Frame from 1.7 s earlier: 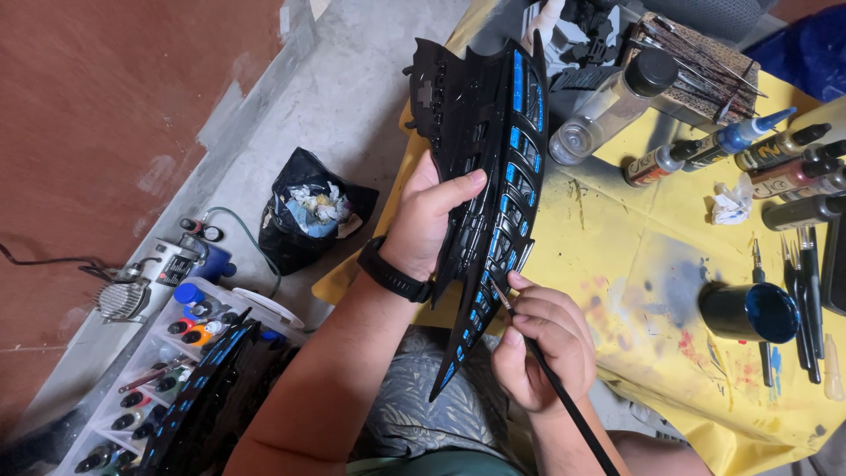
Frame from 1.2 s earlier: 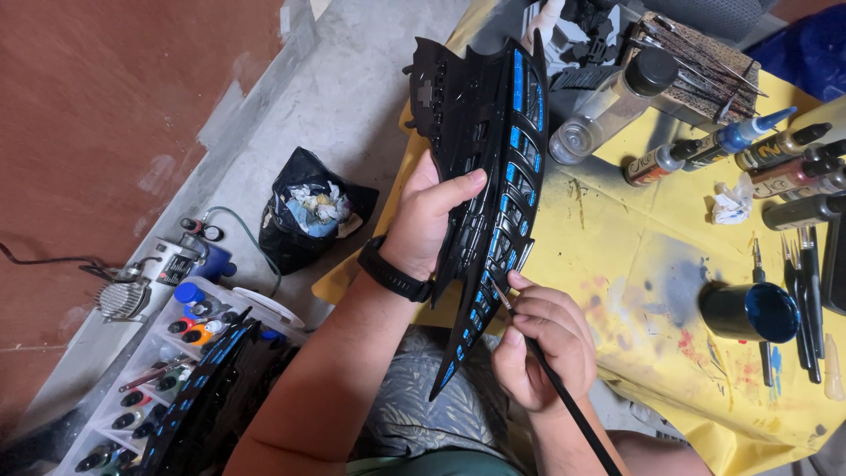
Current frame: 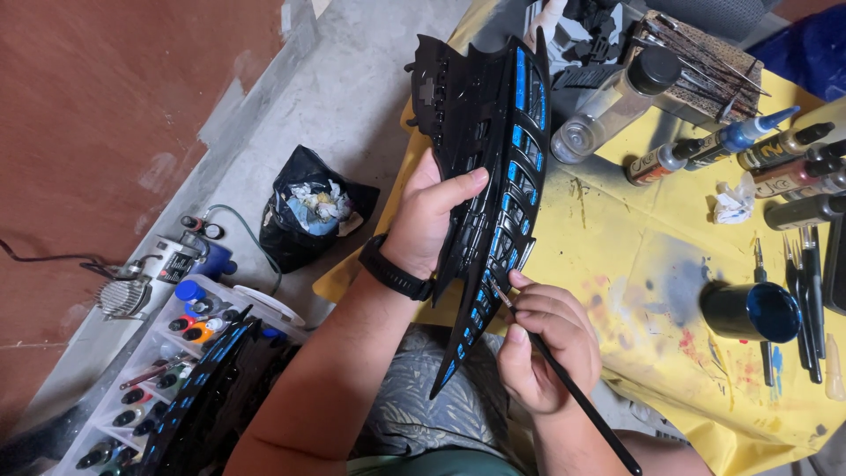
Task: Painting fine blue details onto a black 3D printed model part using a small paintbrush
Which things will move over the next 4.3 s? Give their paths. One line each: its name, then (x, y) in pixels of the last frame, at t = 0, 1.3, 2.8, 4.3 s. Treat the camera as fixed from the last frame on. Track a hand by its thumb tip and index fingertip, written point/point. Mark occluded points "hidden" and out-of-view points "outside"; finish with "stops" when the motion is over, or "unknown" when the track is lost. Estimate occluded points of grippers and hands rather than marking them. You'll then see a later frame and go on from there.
thin black paintbrush: (566, 378) (589, 369) (596, 360) (597, 361)
right hand: (514, 328)/(524, 319) (526, 323)/(529, 319) (532, 318)/(534, 313) (536, 318)/(535, 314)

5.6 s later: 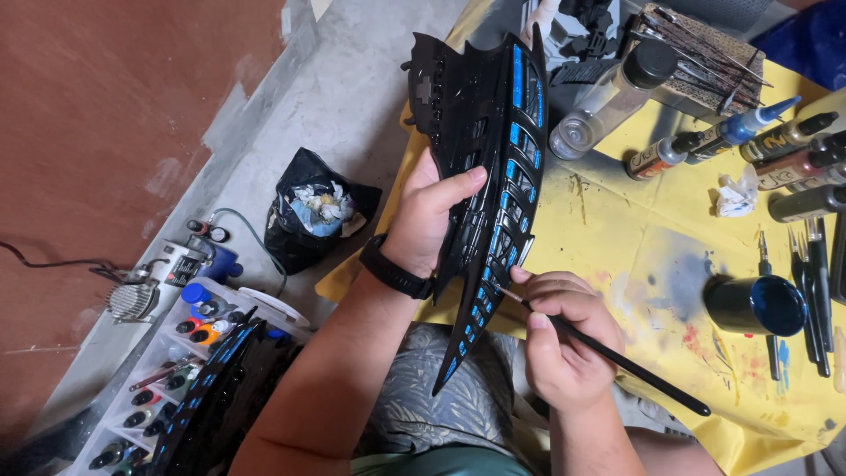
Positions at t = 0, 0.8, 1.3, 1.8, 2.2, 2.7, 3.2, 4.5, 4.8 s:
black model hull with blue details: (486, 182) (495, 185) (492, 192) (503, 203) (486, 196) (508, 196) (511, 191) (488, 195) (487, 193)
thin black paintbrush: (604, 350) (761, 407) outside outside outside outside (842, 322) (624, 318) (615, 314)
left hand: (480, 172)/(479, 135) (488, 185)/(486, 132) (493, 196)/(486, 128) (503, 208)/(500, 131) (483, 197)/(478, 127) (509, 205)/(510, 125) (515, 199)/(514, 120) (481, 180)/(482, 136) (479, 175)/(479, 134)
right hand: (538, 313)/(534, 308) (714, 383)/(705, 357) (830, 437)/(827, 416) outside outside (844, 327)/(841, 327) (823, 309)/(819, 311) (579, 298)/(586, 287) (576, 297)/(578, 281)

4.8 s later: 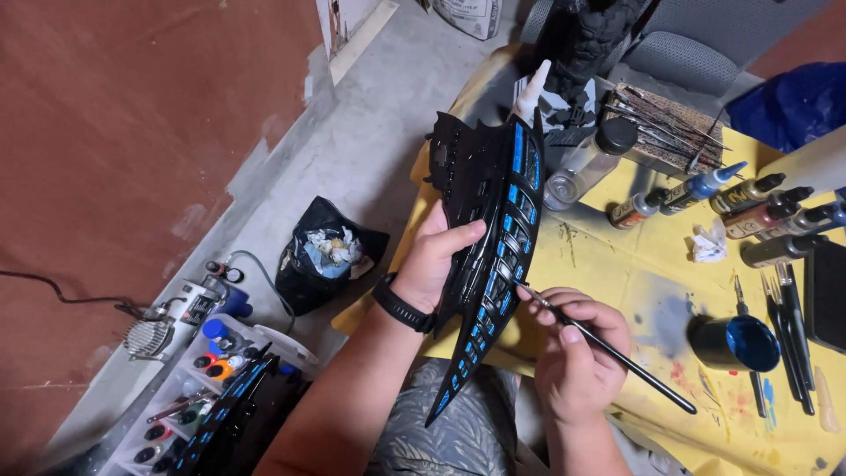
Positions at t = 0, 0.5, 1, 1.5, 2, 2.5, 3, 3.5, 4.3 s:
thin black paintbrush: (601, 345) (606, 346) (635, 348) (584, 369) (565, 367) (556, 365) stops
right hand: (567, 330)/(569, 316) (565, 321)/(565, 310) (596, 322)/(600, 313) (540, 329)/(542, 317) (524, 322)/(529, 315) (518, 322)/(520, 316) (515, 318)/(518, 310) stops

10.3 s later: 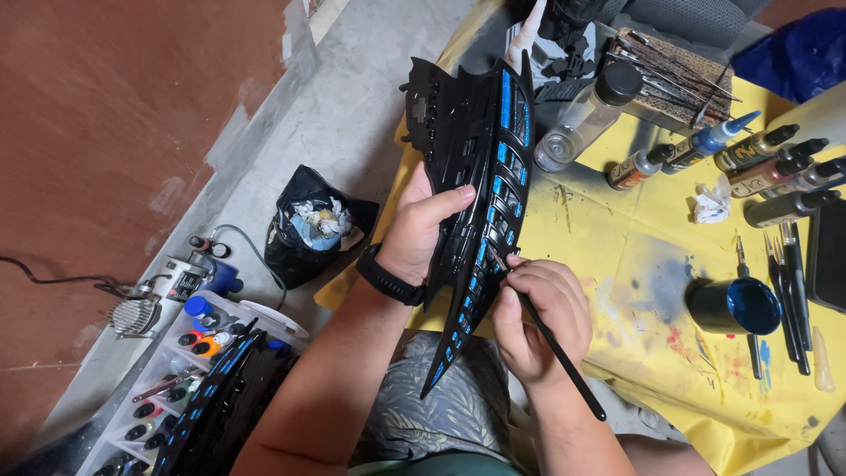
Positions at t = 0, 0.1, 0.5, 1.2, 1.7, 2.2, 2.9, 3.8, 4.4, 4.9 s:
thin black paintbrush: (549, 335) (549, 335) (550, 335) (551, 333) (559, 338) (559, 336) outside outside (627, 329) (581, 335)
left hand: (477, 189)/(463, 157) (478, 189)/(463, 155) (478, 190)/(464, 155) (477, 189)/(463, 157) (477, 190)/(462, 158) (478, 190)/(464, 156) (479, 208)/(484, 147) (475, 200)/(479, 156) (473, 194)/(474, 155) (471, 191)/(476, 153)
right hand: (507, 286)/(509, 278) (507, 286)/(510, 278) (508, 286)/(513, 279) (509, 286)/(513, 281) (516, 287)/(519, 283) (514, 288)/(518, 284) (817, 339)/(781, 341) (840, 339)/(844, 329) (575, 301)/(576, 294) (535, 297)/(537, 288)

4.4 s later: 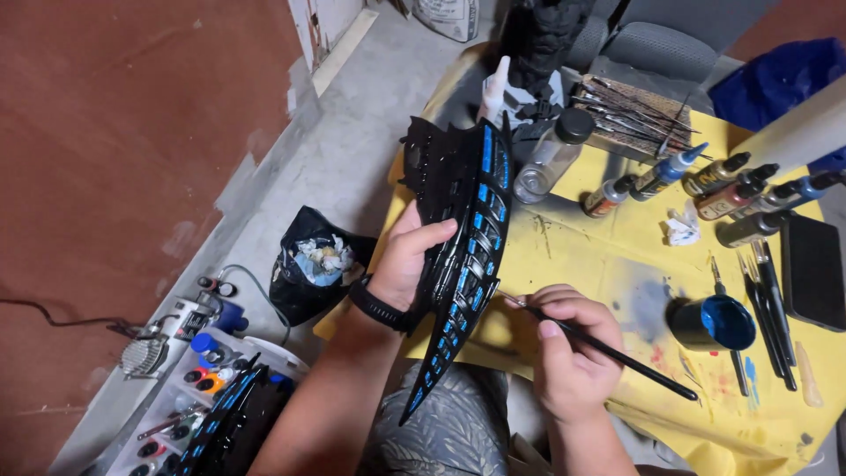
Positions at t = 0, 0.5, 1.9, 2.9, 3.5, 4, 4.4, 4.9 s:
thin black paintbrush: (598, 345) (555, 351) (534, 351) (530, 347) (539, 352) (545, 350) stops
right hand: (549, 320)/(550, 314) (511, 318)/(513, 309) (491, 309)/(499, 303) (490, 306)/(498, 301) (494, 311)/(499, 306) stops

